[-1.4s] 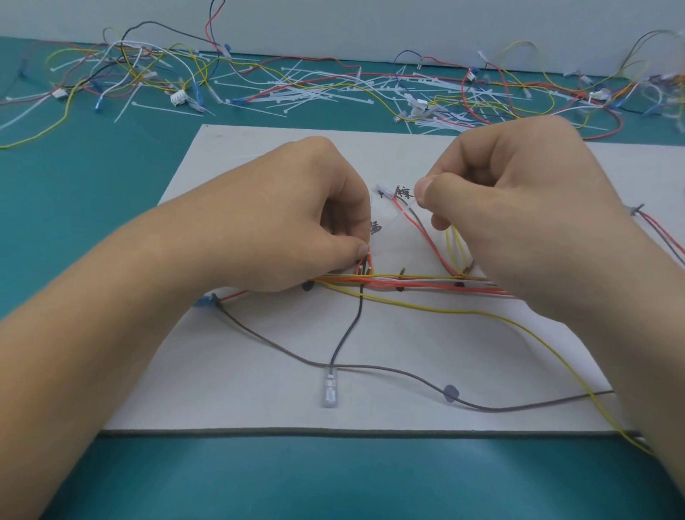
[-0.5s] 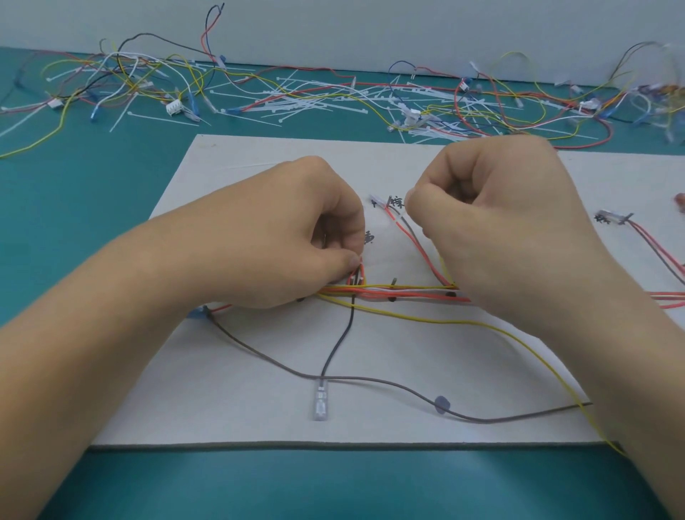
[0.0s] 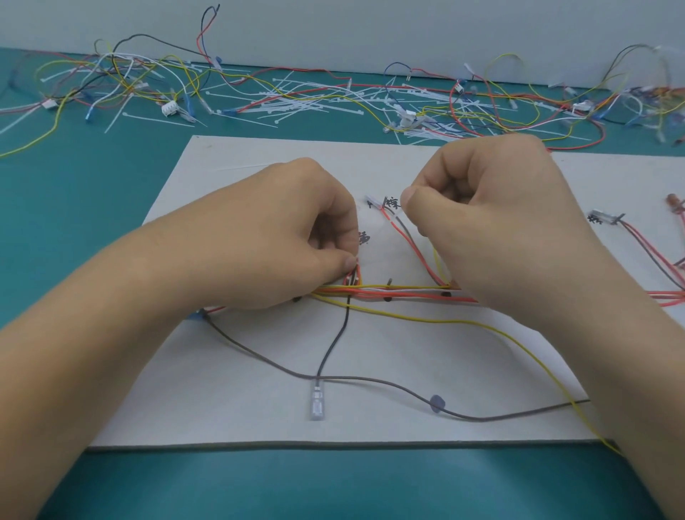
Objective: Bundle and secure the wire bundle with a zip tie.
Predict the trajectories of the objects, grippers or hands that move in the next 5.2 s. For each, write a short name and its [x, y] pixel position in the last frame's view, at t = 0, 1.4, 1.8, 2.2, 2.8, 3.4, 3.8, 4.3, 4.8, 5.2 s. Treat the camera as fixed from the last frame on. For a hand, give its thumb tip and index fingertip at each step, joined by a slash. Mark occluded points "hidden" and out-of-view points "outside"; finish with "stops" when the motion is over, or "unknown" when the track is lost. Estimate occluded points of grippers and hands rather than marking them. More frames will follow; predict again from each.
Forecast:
white zip tie: [372, 244] [355, 261] stops
white zip tie: hidden hidden hidden hidden [416, 126] [412, 113] [360, 146] [390, 170] [388, 247] [381, 254]
left hand: [350, 256]/[345, 262] [334, 208]/[316, 217] [346, 213]/[319, 227] [343, 161]/[319, 196] [331, 166]/[310, 197] [326, 172]/[313, 197] [357, 158]/[361, 167] [393, 194]/[391, 211] [407, 231]/[392, 247] [405, 236]/[391, 250]
right hand: [412, 195]/[415, 220] [399, 297]/[417, 314] [381, 336]/[380, 333] [431, 222]/[415, 236] [426, 132]/[402, 137] [426, 102]/[422, 109] [387, 216]/[391, 219] [415, 194]/[402, 189] [401, 203]/[389, 195] [398, 207]/[386, 196]

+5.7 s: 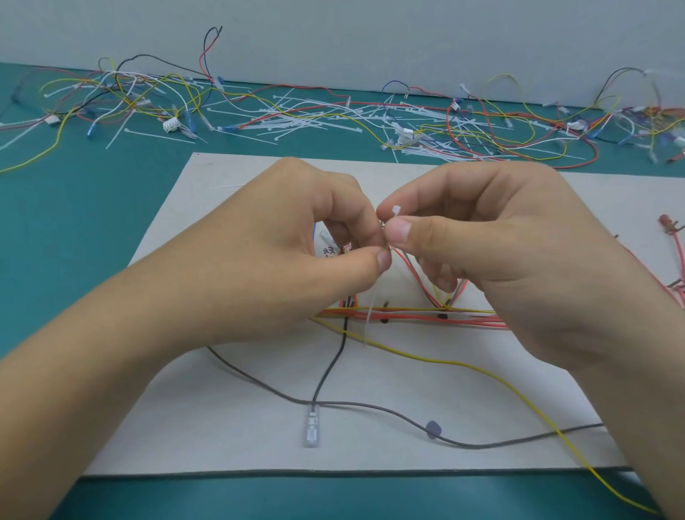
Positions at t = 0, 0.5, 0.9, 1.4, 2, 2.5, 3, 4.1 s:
white zip tie: [377, 280] [377, 281] [374, 281] [390, 253] [409, 225] [403, 255] [394, 276] [396, 285]
left hand: [399, 260]/[389, 275] [399, 260]/[388, 277] [391, 260]/[386, 276] [385, 257]/[390, 266] [369, 251]/[360, 235] [352, 284]/[382, 313] [391, 325]/[387, 308] [393, 305]/[384, 310]
right hand: [389, 233]/[387, 225] [387, 236]/[388, 225] [390, 234]/[387, 223] [409, 209]/[405, 210] [433, 179]/[426, 181] [413, 202]/[407, 208] [402, 223]/[397, 231] [404, 242]/[397, 249]

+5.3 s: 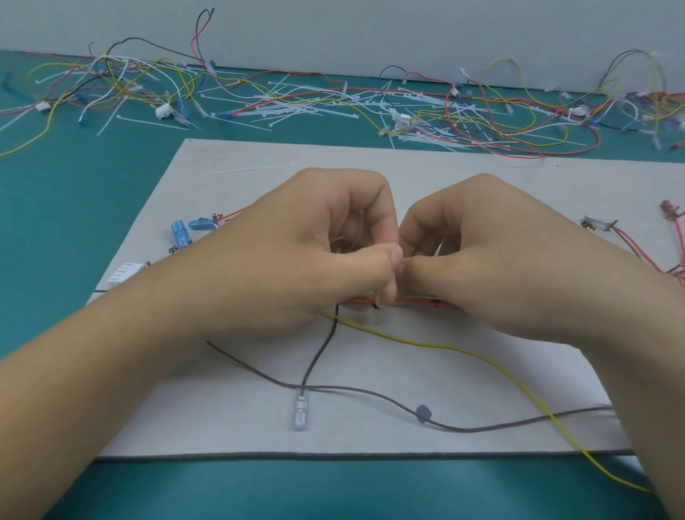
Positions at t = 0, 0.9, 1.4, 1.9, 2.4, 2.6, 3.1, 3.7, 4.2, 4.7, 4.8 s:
white zip tie: [380, 297] [368, 294] [363, 292] [362, 293] [362, 293] [361, 294] [366, 294] [369, 291] [379, 288] stops
left hand: [392, 262]/[383, 266] [379, 260]/[403, 252] [378, 255]/[386, 220] [379, 258]/[389, 232] [384, 260]/[391, 235] [385, 260]/[391, 237] [392, 261]/[386, 238] [394, 261]/[383, 246] [389, 280]/[395, 246] [396, 256]/[379, 267] [394, 256]/[378, 267]
right hand: [392, 264]/[399, 275] [387, 274]/[389, 273] [388, 271]/[392, 271] [390, 267]/[395, 269] [388, 271]/[394, 272] [386, 274]/[391, 272] [387, 268]/[385, 269] [389, 266]/[392, 271] [394, 259]/[393, 269] [404, 259]/[389, 267] [406, 262]/[387, 270]

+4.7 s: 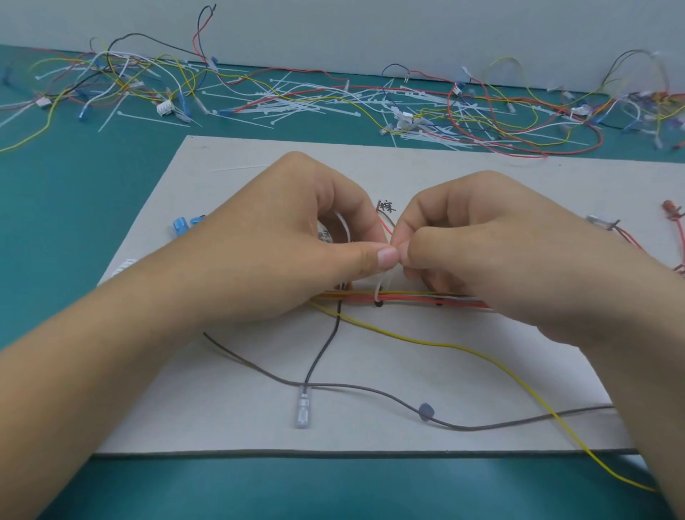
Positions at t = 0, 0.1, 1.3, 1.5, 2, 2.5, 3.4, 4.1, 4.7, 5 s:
white zip tie: [380, 283] [380, 283] [382, 287] [383, 286] [386, 281] [388, 282] [397, 259] [400, 258] stops
left hand: [399, 254]/[382, 265] [398, 254]/[381, 265] [401, 262]/[401, 258] [401, 264]/[399, 261] [401, 259]/[397, 259] [403, 265]/[397, 263] [394, 278]/[393, 276] [398, 288]/[390, 282] [398, 292]/[384, 289] [405, 291]/[390, 287]
right hand: [408, 257]/[392, 265] [409, 260]/[390, 268] [410, 250]/[392, 261] [401, 243]/[395, 259] [405, 233]/[398, 253] [404, 228]/[399, 244] [414, 215]/[407, 233] [418, 204]/[415, 218] [427, 190]/[422, 203] [429, 191]/[424, 201]

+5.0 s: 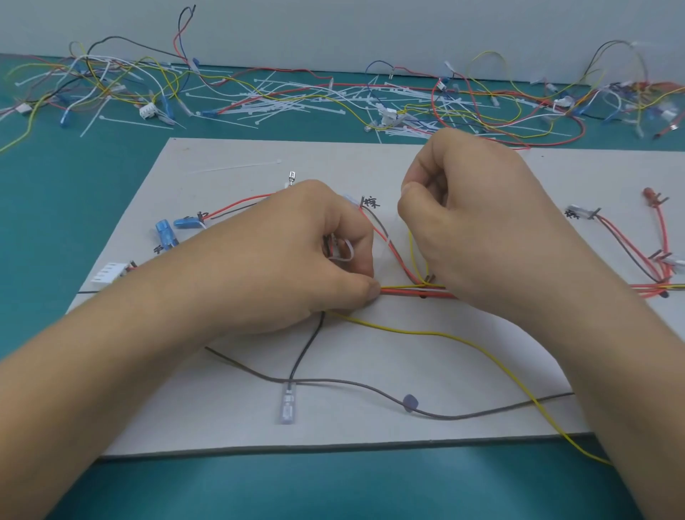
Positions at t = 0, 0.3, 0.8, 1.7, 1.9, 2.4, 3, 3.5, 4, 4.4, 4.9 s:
white zip tie: [386, 252] [373, 273] [375, 243] [318, 273] [305, 280] stops
left hand: [387, 285]/[374, 282] [394, 294]/[377, 282] [381, 276]/[373, 281] [323, 274]/[315, 271] [335, 245]/[308, 251] [334, 235]/[298, 247] [331, 236]/[293, 252] [335, 236]/[297, 252] [333, 236]/[298, 253] [335, 234]/[301, 251] [334, 195]/[335, 201]
right hand: [409, 185]/[405, 196] [425, 200]/[432, 220] [430, 274]/[413, 272] [372, 268]/[368, 272] [383, 242]/[377, 254] [299, 105]/[300, 97] [294, 98]/[287, 91] [280, 125]/[288, 113] [281, 112]/[275, 114] [329, 39]/[331, 44] [350, 147]/[341, 147]

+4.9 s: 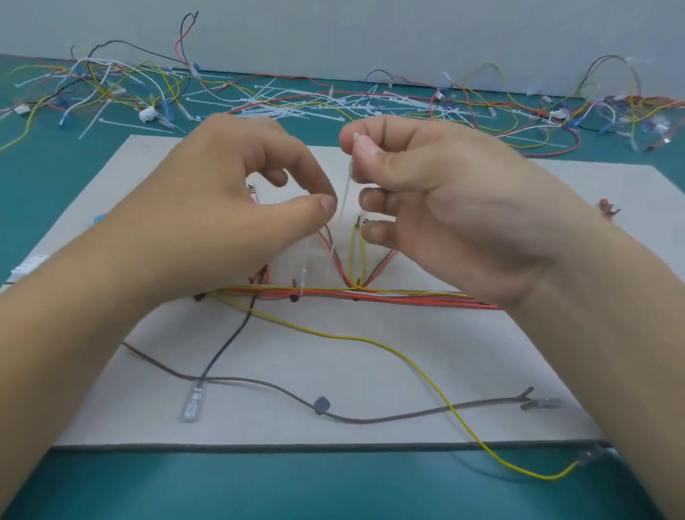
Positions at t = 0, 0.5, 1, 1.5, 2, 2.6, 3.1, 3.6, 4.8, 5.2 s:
white zip tie: [345, 204] [348, 223] [361, 219] [360, 221] [359, 228] [387, 207] [364, 238] [371, 230] [355, 267] [358, 260]
left hand: [332, 201]/[334, 207] [368, 225]/[370, 226] [371, 232]/[359, 250] [372, 237]/[353, 253] [374, 244]/[355, 260] [360, 274]/[349, 273] [357, 287]/[338, 286] [356, 287]/[334, 284] [381, 315]/[342, 309] [379, 305]/[347, 293]
right hand: [349, 154]/[340, 153] [370, 176]/[361, 175] [382, 190]/[371, 184] [387, 186]/[372, 182] [385, 188]/[376, 187] [414, 159]/[406, 165] [379, 194]/[370, 202] [385, 187]/[376, 196] [361, 228]/[357, 239] [368, 217]/[366, 231]

